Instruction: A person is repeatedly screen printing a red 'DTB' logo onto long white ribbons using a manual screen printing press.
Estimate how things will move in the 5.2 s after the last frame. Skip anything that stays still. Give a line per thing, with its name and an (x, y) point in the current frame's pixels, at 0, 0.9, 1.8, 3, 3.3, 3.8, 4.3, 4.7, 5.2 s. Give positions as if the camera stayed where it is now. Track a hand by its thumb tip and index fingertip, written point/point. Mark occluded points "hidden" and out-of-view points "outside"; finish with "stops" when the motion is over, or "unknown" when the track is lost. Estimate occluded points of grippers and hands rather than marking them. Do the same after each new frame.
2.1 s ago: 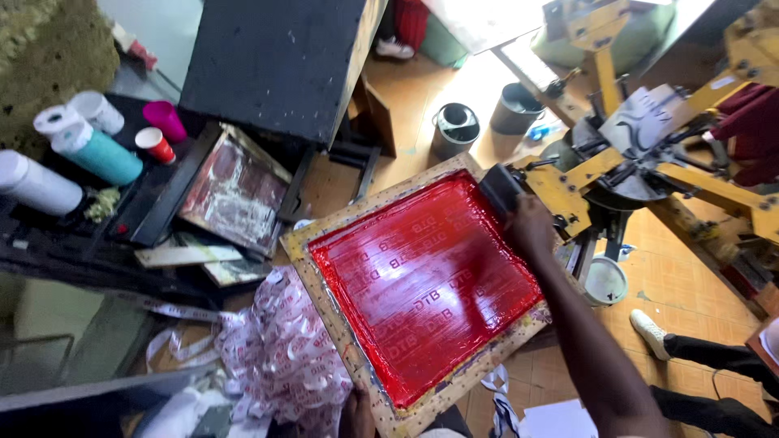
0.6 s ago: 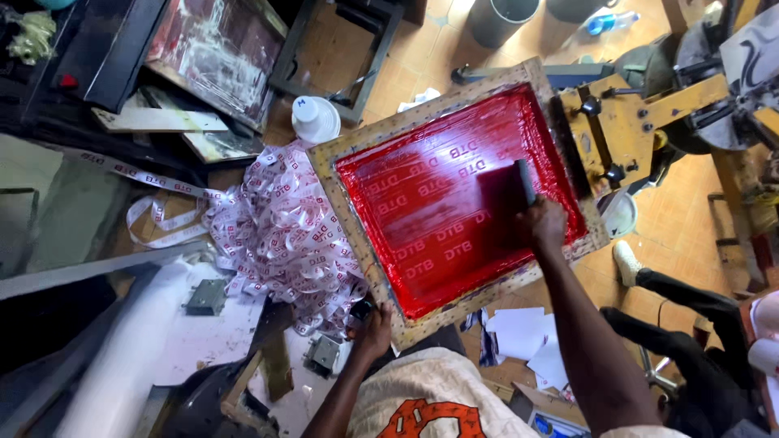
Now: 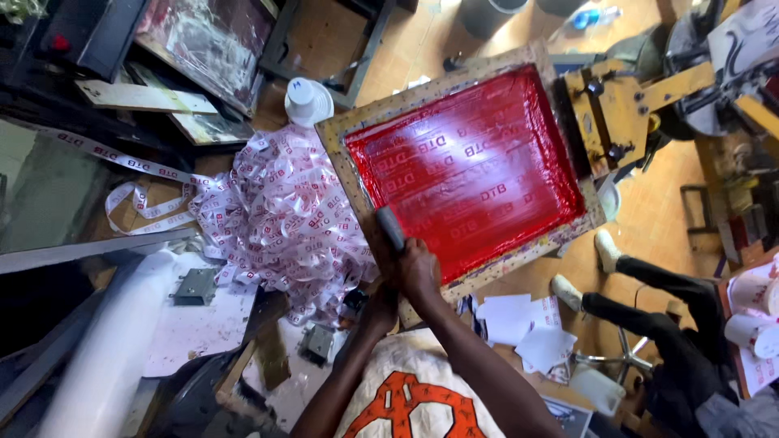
black squeegee: (396, 237) (565, 134) (465, 146) (339, 160) (447, 104) (526, 67) (410, 114) (295, 208) (535, 134)
left hand: (399, 289)/(394, 291) (391, 296)/(385, 287) (391, 273)/(393, 287) (393, 283)/(387, 281) (391, 278)/(394, 283) (388, 274)/(389, 291) (390, 276)/(384, 287) (388, 279)/(387, 290) (386, 273)/(385, 285)
right hand: (403, 257)/(411, 248) (536, 188)/(543, 183) (481, 184)/(485, 177) (380, 193)/(385, 185) (475, 141)/(477, 140) (529, 115)/(536, 117) (453, 155)/(462, 151) (373, 196)/(380, 189) (530, 140)/(536, 125)

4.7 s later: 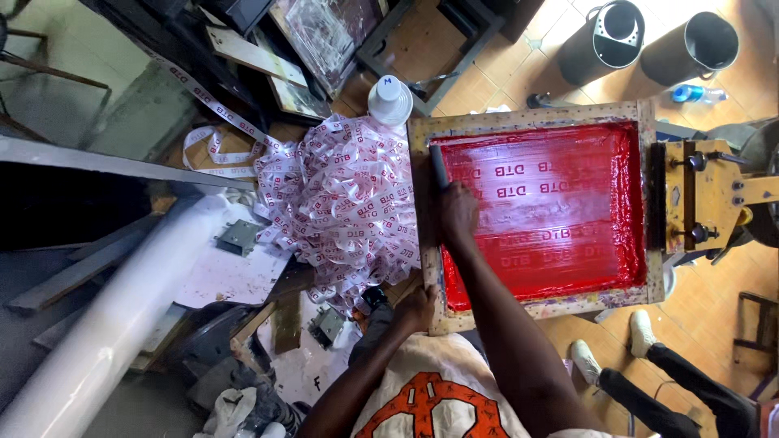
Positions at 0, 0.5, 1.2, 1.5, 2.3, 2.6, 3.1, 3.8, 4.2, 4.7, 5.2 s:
wooden printing screen with red ink: (538, 215) (528, 219) (536, 209) (591, 213) outside (723, 139) (723, 139) hidden hidden hidden hidden
black squeegee: (442, 180) (673, 184) outside outside outside outside hidden hidden hidden hidden hidden
white ribbon with DTB logos: hidden hidden hidden hidden (522, 253) (522, 253) (532, 253) (570, 258) (618, 286) (616, 298) (522, 260)
left hand: (434, 285)/(427, 295) (432, 279)/(424, 290) (424, 282)/(421, 296) (433, 311)/(446, 311) (441, 284)/(447, 291) (432, 273)/(434, 269) (433, 272)/(432, 272) (460, 269)/(456, 272) (429, 306)/(423, 293) (421, 341)/(408, 315) (351, 276)/(353, 277)
right hand: (446, 202)/(455, 197) (622, 194)/(632, 182) (584, 241)/(598, 232) (509, 376)/(503, 363) (750, 394)/outside (720, 291)/(722, 294) (627, 245)/(603, 239) (669, 268)/(669, 253) outside outside/(777, 266) (653, 263)/(649, 264)

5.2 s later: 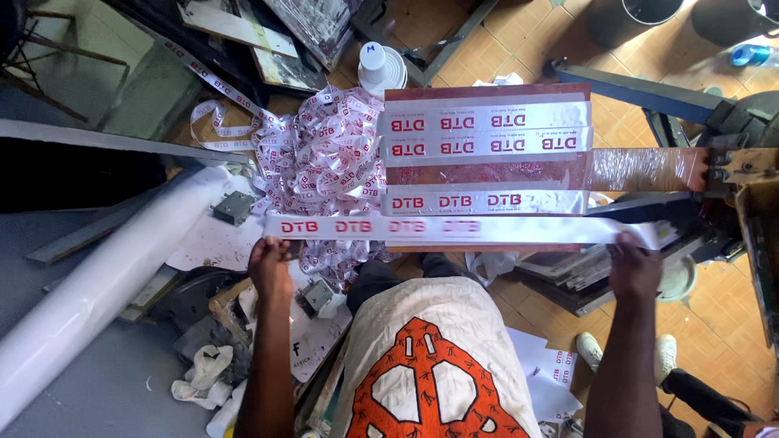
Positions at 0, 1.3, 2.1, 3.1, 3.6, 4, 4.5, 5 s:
white ribbon with DTB logos: (456, 229) (401, 226) (474, 225) (489, 224) stops
white ribbon with DTB logos: (482, 202) (482, 202) (482, 202) (503, 199) (437, 205) (428, 203) stops
left hand: (273, 236)/(275, 238) (222, 229)/(227, 233) (364, 193)/(381, 207) (380, 211)/(384, 217) (265, 214)/(269, 216) (258, 212)/(265, 215) (258, 211)/(263, 215) (267, 210)/(274, 216)
right hand: (619, 239)/(615, 240) (583, 220)/(587, 233) (588, 196)/(560, 211) (653, 217)/(656, 206) (607, 203)/(612, 214) (588, 199)/(594, 211) (587, 196)/(595, 209) (582, 195)/(591, 211)

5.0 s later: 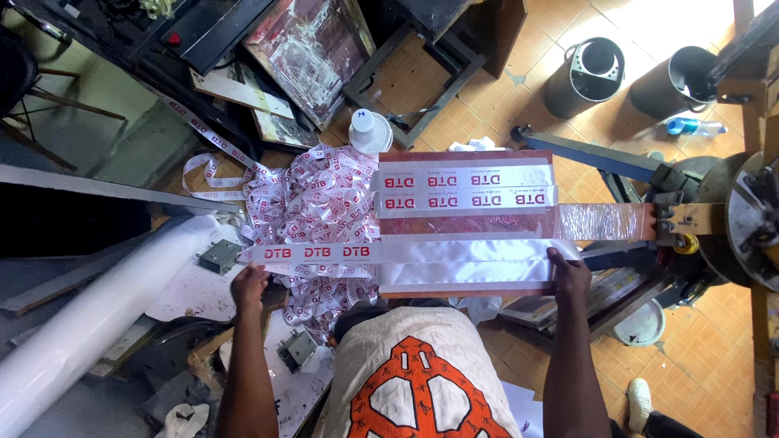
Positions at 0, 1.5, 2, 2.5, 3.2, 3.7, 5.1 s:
white ribbon with DTB logos: (408, 252) (489, 229) stops
white ribbon with DTB logos: (465, 201) (462, 204) (449, 190) (425, 221) (397, 214) (393, 213) (470, 208)
left hand: (254, 260)/(261, 266) (371, 216)/(372, 221) (347, 204)/(351, 216) (232, 239)/(244, 242) (205, 238)/(211, 239) (207, 239)/(214, 241) (426, 252)/(420, 225)
right hand: (546, 247)/(556, 262) (506, 239)/(501, 244) (582, 205)/(557, 200) (584, 218)/(592, 208) (557, 209)/(570, 211) (558, 212)/(573, 212) (436, 239)/(441, 214)

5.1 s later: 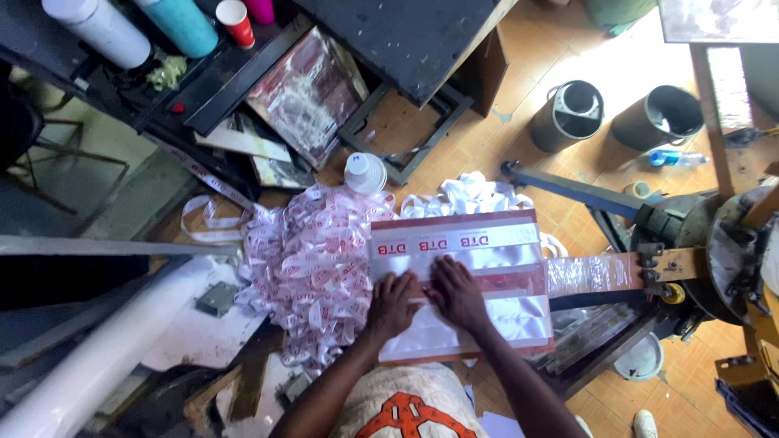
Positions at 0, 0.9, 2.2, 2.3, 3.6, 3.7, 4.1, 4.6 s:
white ribbon with DTB logos: (455, 241) (452, 243) (448, 242) (428, 252) (404, 260) (400, 259) (404, 260) (460, 255)
left hand: (422, 302)/(415, 275) (348, 243)/(368, 257) (297, 264)/(292, 265) (267, 275)/(266, 274) (244, 286)/(252, 285) (243, 287)/(251, 286) (247, 285)/(255, 284) (411, 275)/(399, 253)
right hand: (430, 290)/(435, 265) (488, 286)/(486, 284) (606, 228)/(592, 219) (570, 243)/(569, 237) (536, 246)/(544, 249) (535, 246)/(542, 249) (537, 246)/(544, 258) (462, 258)/(473, 251)

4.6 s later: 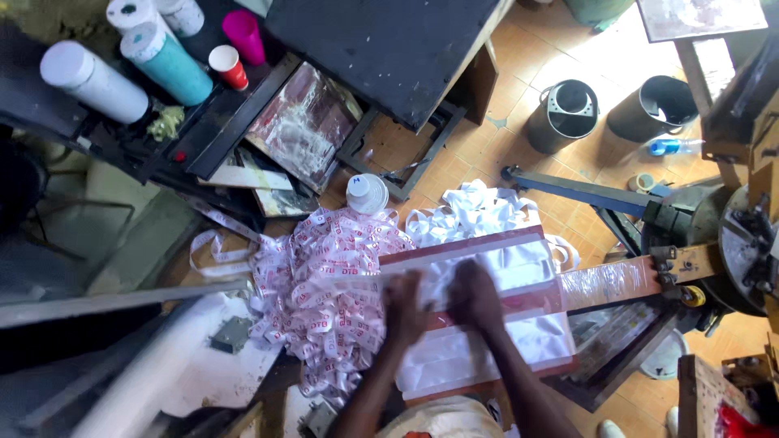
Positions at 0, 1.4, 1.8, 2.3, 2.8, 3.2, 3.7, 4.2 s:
wooden printing screen with red ink: (730, 408) outside outside outside (514, 385) (481, 344) (471, 315) (473, 308)
black squeegee: hidden hidden hidden hidden hidden (696, 436) (610, 297) (588, 335)
yellow rotary press carousel: (752, 243) outside outside outside outside stops
left hand: (422, 297)/(408, 275) outside outside (354, 411)/(371, 394) outside/(409, 434) (375, 394)/(381, 391) (369, 374)/(373, 375) (380, 398)/(380, 404)
right hand: (472, 275)/(482, 266) outside outside outside outside (631, 358)/(631, 337) (580, 295)/(582, 289) (588, 342)/(586, 322)

